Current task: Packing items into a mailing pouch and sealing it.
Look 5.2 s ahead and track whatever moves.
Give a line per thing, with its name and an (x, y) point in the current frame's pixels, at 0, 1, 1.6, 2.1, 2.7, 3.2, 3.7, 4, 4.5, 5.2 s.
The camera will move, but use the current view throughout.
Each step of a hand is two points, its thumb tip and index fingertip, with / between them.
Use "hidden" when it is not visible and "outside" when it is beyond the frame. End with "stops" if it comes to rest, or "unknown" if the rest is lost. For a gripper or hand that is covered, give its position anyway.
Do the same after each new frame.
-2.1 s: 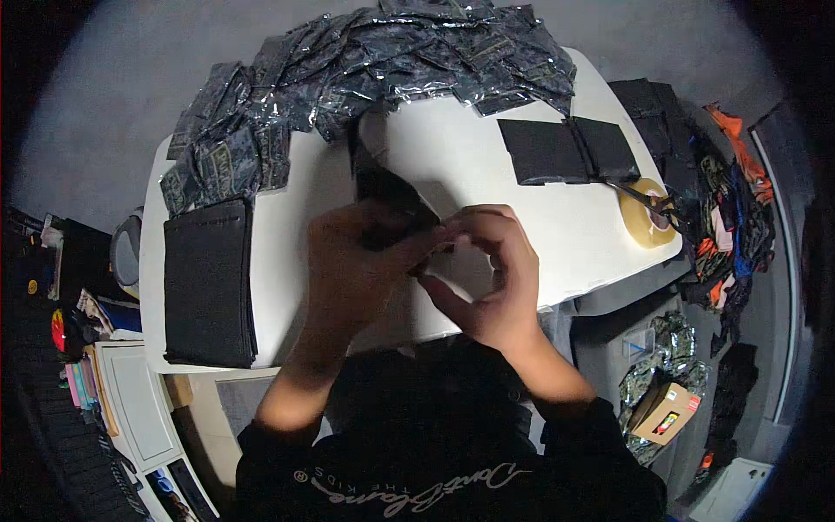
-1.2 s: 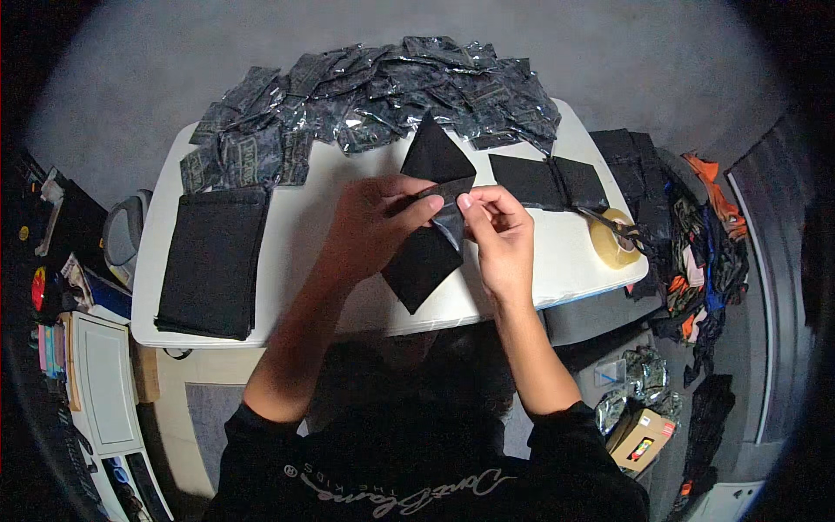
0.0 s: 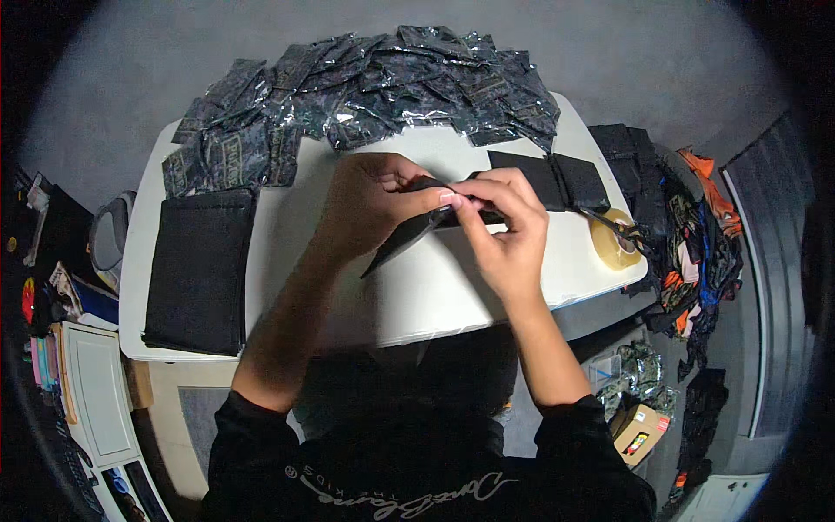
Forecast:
black plastic mailing pouch: (428, 219) (435, 231) (440, 234) (425, 245) (421, 252) (420, 243) (437, 247) (424, 248) (421, 213) (442, 237)
left hand: (444, 197)/(427, 196) (440, 203)/(432, 200) (438, 212)/(438, 205) (444, 211)/(448, 212) (441, 204)/(447, 212) (432, 204)/(433, 210) (439, 235)/(431, 210) (425, 211)/(408, 212) (416, 174)/(400, 181) (375, 151)/(409, 167)
right hand: (458, 202)/(458, 184) (450, 199)/(454, 184) (459, 203)/(462, 196) (461, 212)/(465, 203) (462, 207)/(470, 199) (454, 216)/(462, 206) (455, 218)/(465, 204) (446, 233)/(462, 223) (451, 185)/(463, 174) (488, 177)/(488, 174)

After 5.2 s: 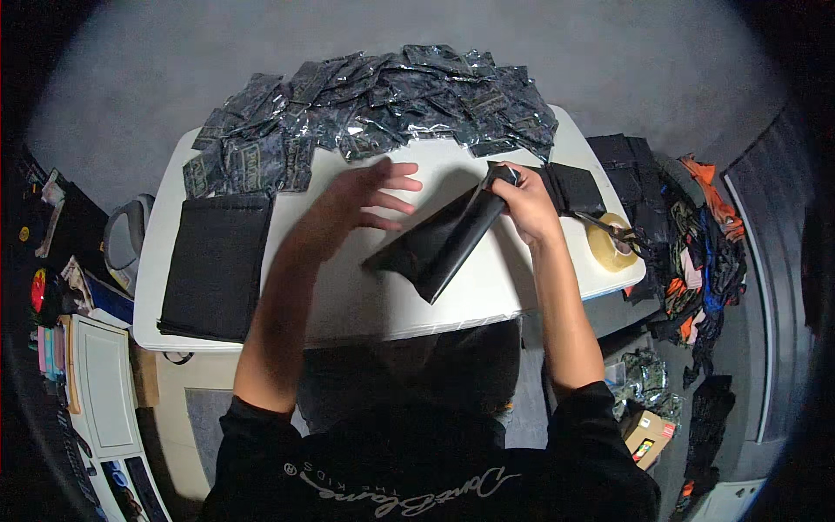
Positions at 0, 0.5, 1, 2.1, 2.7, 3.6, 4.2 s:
black plastic mailing pouch: (444, 238) (437, 190) (438, 211) (425, 249) (439, 233) (424, 234) (422, 215)
left hand: (382, 156)/(413, 173) (409, 200)/(397, 203) (416, 197)/(418, 197) (426, 226)/(420, 231) (435, 254)/(426, 247) (431, 226)/(425, 212) (431, 235)/(427, 222)
right hand: (485, 182)/(485, 180) (476, 177)/(481, 170) (474, 181)/(479, 164) (447, 214)/(436, 236) (451, 237)/(446, 248) (425, 236)/(427, 199) (436, 234)/(425, 193)

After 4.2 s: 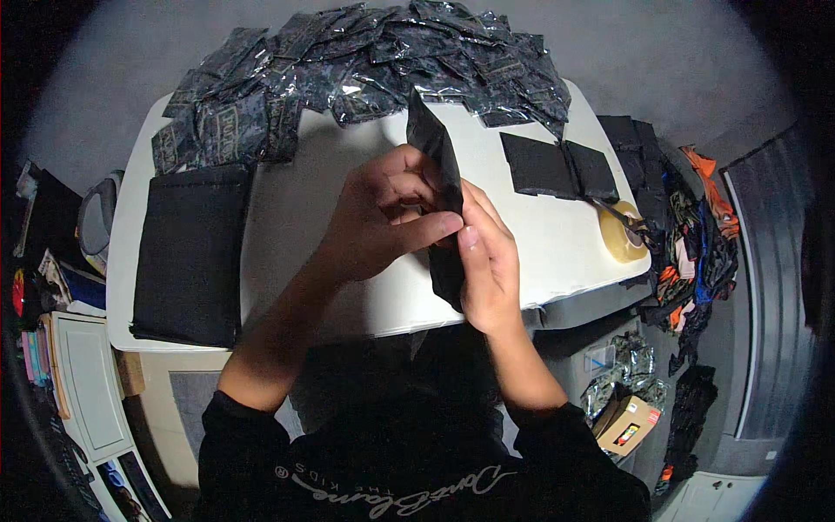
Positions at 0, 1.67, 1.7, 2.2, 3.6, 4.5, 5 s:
black plastic mailing pouch: (444, 198) (451, 234) (452, 234) (457, 232) (448, 237) (447, 238) (450, 214)
left hand: (455, 225)/(447, 206) (437, 182)/(441, 210) (434, 177)/(438, 207) (443, 200)/(439, 211) (437, 191)/(431, 205) (437, 192)/(428, 206) (425, 184)/(421, 195)
right hand: (462, 225)/(447, 171) (453, 211)/(452, 208) (454, 210)/(453, 207) (466, 202)/(464, 198) (455, 263)/(463, 219) (456, 264)/(467, 209) (462, 237)/(467, 205)

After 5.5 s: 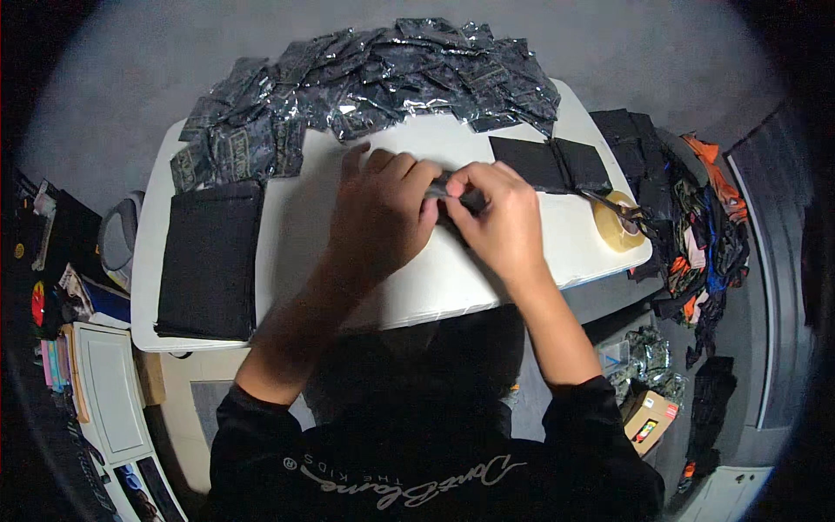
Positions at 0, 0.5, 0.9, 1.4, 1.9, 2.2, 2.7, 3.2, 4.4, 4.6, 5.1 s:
black plastic mailing pouch: (441, 196) (400, 209) (424, 226) (426, 181) (442, 202) (436, 211) (436, 223) (434, 225) (426, 199) (433, 210) (426, 214)
left hand: (426, 205)/(436, 177) (363, 242)/(377, 217) (385, 173)/(381, 155) (348, 138)/(342, 137) (386, 241)/(367, 243) (373, 245)/(362, 207) (397, 200)/(411, 175) (379, 197)/(403, 187) (367, 196)/(397, 173) (376, 208)/(404, 173) (300, 184)/(292, 168)
right hand: (457, 202)/(462, 193) (462, 246)/(466, 232) (467, 178)/(470, 165) (473, 191)/(478, 183) (417, 200)/(414, 189) (404, 243)/(402, 228) (436, 250)/(440, 237) (436, 245)/(442, 235) (461, 223)/(453, 203) (448, 228)/(452, 215) (418, 234)/(421, 215)

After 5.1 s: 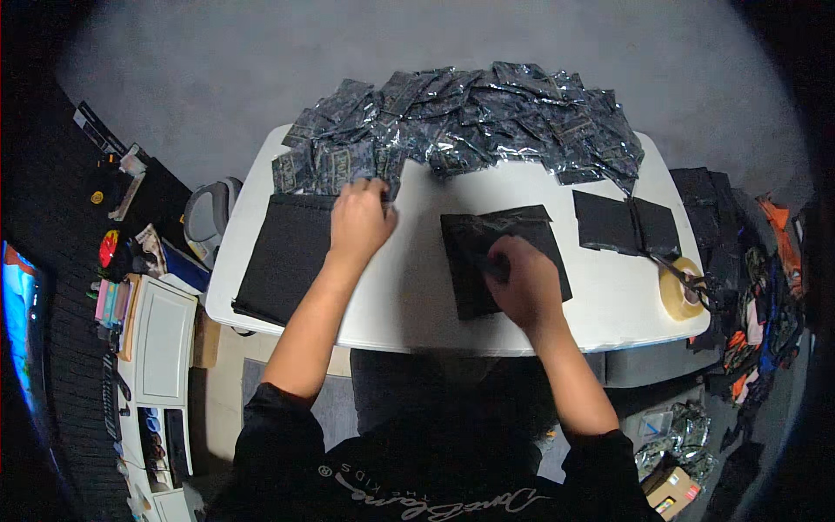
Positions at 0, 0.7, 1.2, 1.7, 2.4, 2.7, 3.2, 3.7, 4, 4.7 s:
black plastic mailing pouch: (502, 257) (500, 254) (504, 253) (507, 224) stops
dark item in clear plastic wrapper: (346, 167) (346, 127) (371, 242) (409, 293) (422, 297) (418, 297) (418, 295) (421, 298) stops
left hand: (392, 208)/(387, 192) (343, 139)/(335, 139) (369, 217)/(385, 189) (393, 267)/(388, 240) (432, 310)/(429, 268) (435, 314)/(432, 274) (426, 308)/(418, 264) (426, 309)/(421, 265) (405, 308)/(391, 267) (411, 299)/(400, 256)
right hand: (492, 273)/(497, 256) (502, 290)/(499, 273) (507, 282)/(503, 266) (513, 227)/(514, 216) (490, 290)/(488, 257) (457, 318)/(454, 285) (430, 300)/(435, 260) (438, 309)/(443, 271) (444, 316)/(453, 281) (446, 307)/(455, 272)

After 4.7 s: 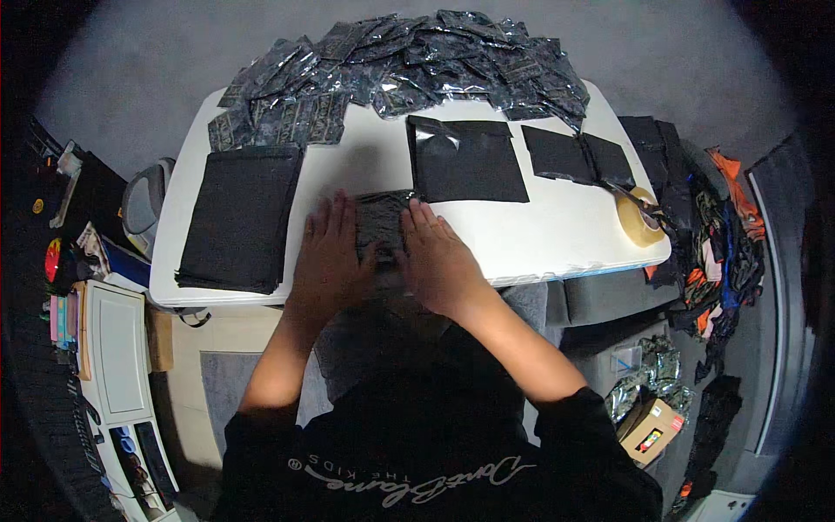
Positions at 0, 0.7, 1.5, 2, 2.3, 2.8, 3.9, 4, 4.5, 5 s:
dark item in clear plastic wrapper: (385, 231) (395, 230) (385, 230) (385, 230) (385, 230) (384, 234) (472, 158) stops
left hand: (368, 245)/(352, 199) (386, 236)/(374, 188) (394, 196)/(383, 161) (427, 141)/(428, 113) (422, 126)/(418, 101) (374, 215)/(376, 193) (462, 173)/(469, 167) (465, 172)/(470, 166) (455, 166)/(454, 142) (444, 173)/(440, 147)
right hand: (406, 248)/(412, 211) (416, 245)/(420, 211) (452, 222)/(454, 193) (456, 205)/(463, 157) (472, 174)/(479, 163) (500, 134)/(507, 135) (495, 148)/(500, 148) (496, 155)/(501, 151) (483, 184)/(488, 176) (502, 148)/(510, 147)

